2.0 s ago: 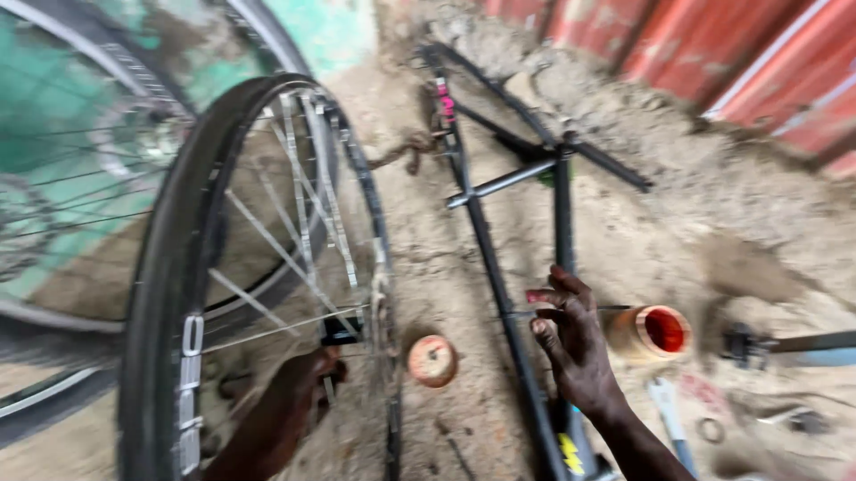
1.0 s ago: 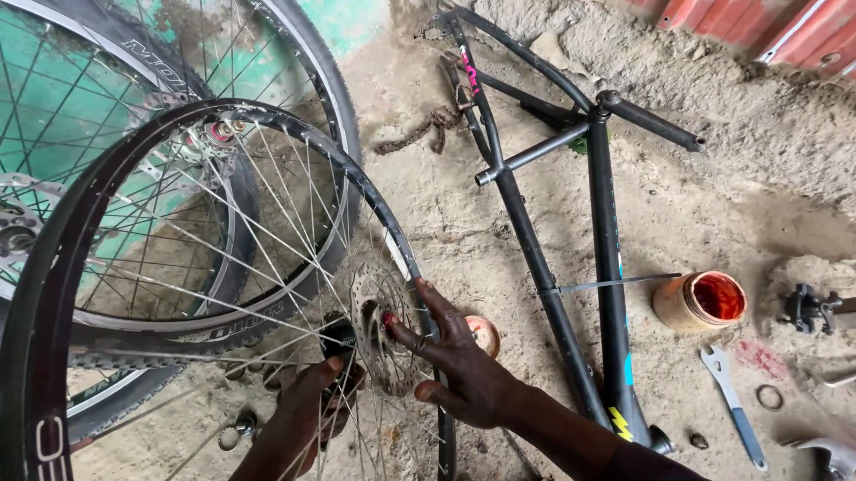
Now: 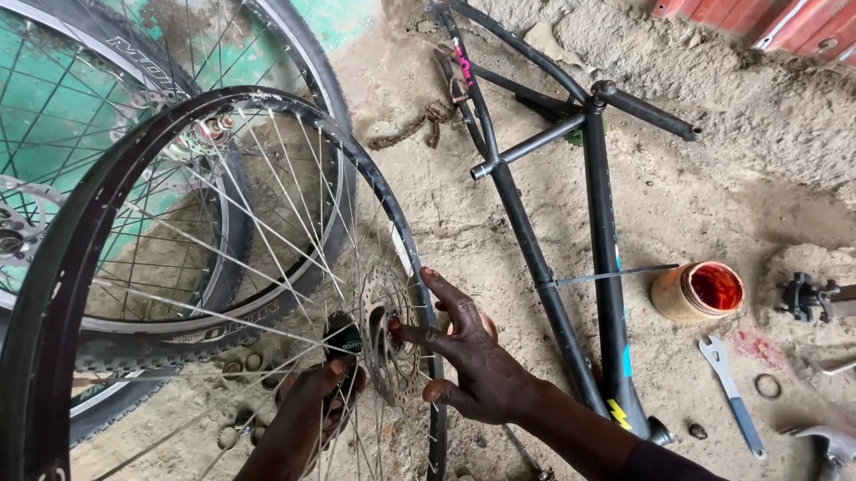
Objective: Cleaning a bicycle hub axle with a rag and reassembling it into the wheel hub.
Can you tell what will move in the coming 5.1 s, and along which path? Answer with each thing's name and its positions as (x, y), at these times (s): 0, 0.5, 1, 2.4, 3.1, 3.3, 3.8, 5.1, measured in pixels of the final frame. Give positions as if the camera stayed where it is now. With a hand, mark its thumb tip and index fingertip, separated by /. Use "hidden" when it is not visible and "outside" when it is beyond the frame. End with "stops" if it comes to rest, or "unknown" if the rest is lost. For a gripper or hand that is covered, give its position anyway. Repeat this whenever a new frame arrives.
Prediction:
black tireless wheel with disc rotor: (354, 334) (354, 335) (349, 338) (391, 225) (740, 417) (728, 403) (484, 291) outside
dark metal hub axle: hidden hidden hidden (365, 339) outside outside hidden hidden
left hand: (338, 360)/(359, 388) (334, 361)/(355, 391) (331, 363)/(351, 391) (365, 258)/(392, 283) (716, 406)/(734, 456) (700, 399)/(714, 452) (461, 295)/(460, 297) outside
right hand: (429, 389)/(390, 338) (453, 336)/(396, 337) (456, 350)/(381, 328) (621, 332)/(597, 298) outside outside outside/(803, 405) outside

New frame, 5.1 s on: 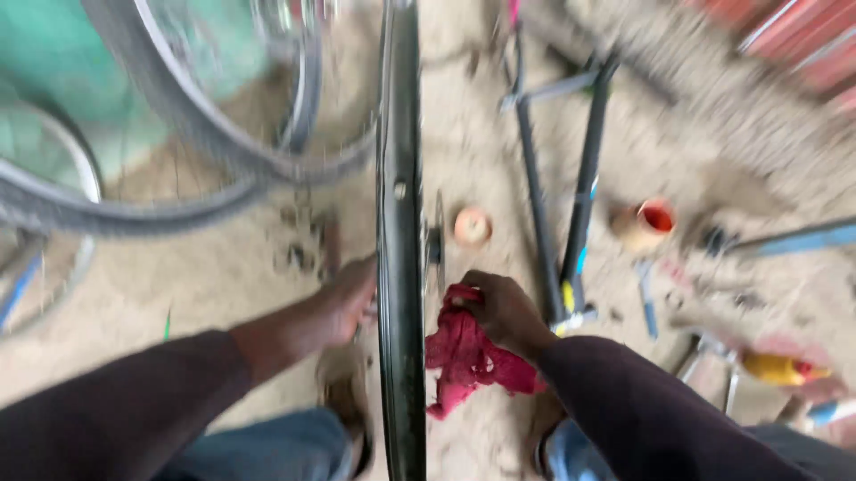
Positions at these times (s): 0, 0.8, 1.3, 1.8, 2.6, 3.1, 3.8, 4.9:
black tireless wheel with disc rotor: (404, 247) (435, 68) (463, 109) (471, 123) (474, 117) (509, 156) (508, 145) (425, 100)
red rag: (471, 354) (589, 267) (470, 257) (535, 273) (480, 261) (553, 251) (644, 242) (508, 308)
left hand: (397, 238)/(394, 273) (419, 105)/(413, 144) (444, 142)/(396, 187) (454, 153)/(404, 193) (467, 147)/(408, 194) (492, 226)/(458, 198) (505, 186)/(447, 200) (402, 114)/(387, 150)
right hand: (447, 294)/(460, 296) (568, 171)/(563, 168) (527, 223)/(525, 185) (550, 283)/(533, 254) (515, 193)/(522, 181) (627, 147)/(649, 110) (626, 216)/(625, 169) (481, 262)/(477, 264)

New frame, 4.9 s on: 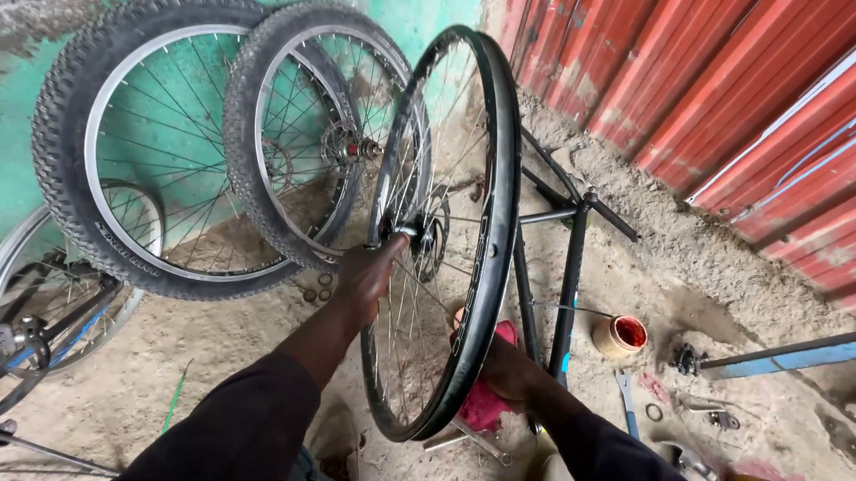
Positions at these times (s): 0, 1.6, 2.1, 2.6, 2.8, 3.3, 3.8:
black tireless wheel with disc rotor: (417, 234) (480, 247) (487, 241) (518, 248) (505, 266) (473, 298) (457, 303)
dark metal hub axle: hidden hidden (421, 268) (272, 228) (315, 236) (410, 288) (418, 284)
left hand: (402, 243)/(388, 268) (483, 265)/(450, 289) (447, 262)/(432, 286) (238, 205)/(252, 198) (288, 206)/(307, 202) (419, 248)/(434, 242) (417, 254)/(421, 243)

